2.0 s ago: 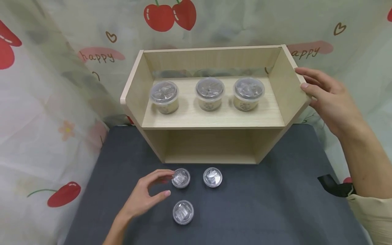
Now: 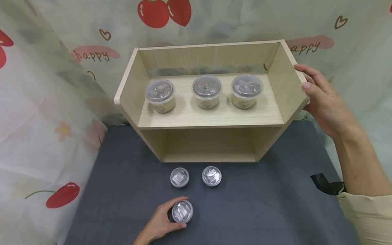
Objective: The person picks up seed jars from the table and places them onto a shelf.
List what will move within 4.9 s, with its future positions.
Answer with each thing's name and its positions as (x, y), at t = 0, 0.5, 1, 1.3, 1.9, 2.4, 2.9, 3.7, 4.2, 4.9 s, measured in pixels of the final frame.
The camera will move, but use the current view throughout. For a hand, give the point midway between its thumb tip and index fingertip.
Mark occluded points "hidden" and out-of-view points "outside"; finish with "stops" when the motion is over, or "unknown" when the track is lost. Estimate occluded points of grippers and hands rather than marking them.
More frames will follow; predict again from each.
small clear lidded jar of dark seeds: (183, 212) (182, 208) (182, 202) (183, 196) (183, 185) (182, 174) (179, 160) (179, 150) stops
left hand: (187, 208) (187, 205) (187, 198) (186, 193) (186, 182) (184, 171) (180, 157) (179, 148) (176, 148) (176, 149)

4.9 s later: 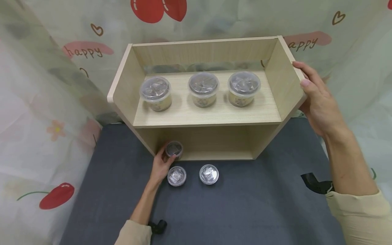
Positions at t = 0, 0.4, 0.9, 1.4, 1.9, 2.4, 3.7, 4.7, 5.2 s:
small clear lidded jar of dark seeds: (176, 176) (176, 176) (176, 176) (176, 176) (177, 176) (177, 176) (190, 162) (204, 148) (202, 147)
left hand: (173, 148) (171, 148) (166, 156) (170, 166) (177, 173) (180, 173) (192, 158) (204, 146) (203, 146)

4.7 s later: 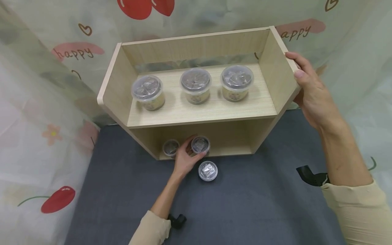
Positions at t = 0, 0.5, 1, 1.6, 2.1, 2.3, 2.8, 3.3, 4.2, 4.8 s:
left hand: (201, 143) (200, 143) (201, 144) (202, 144) (202, 144) (202, 144) (197, 148) (197, 157) (208, 168) (215, 167)

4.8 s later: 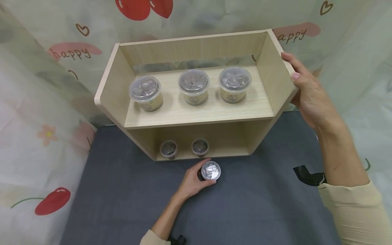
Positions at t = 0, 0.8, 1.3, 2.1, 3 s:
small clear lidded jar of dark seeds: (211, 171) (225, 161) (228, 154) (233, 146) (234, 145)
left hand: (213, 168) (226, 159) (228, 152) (231, 144) (232, 141)

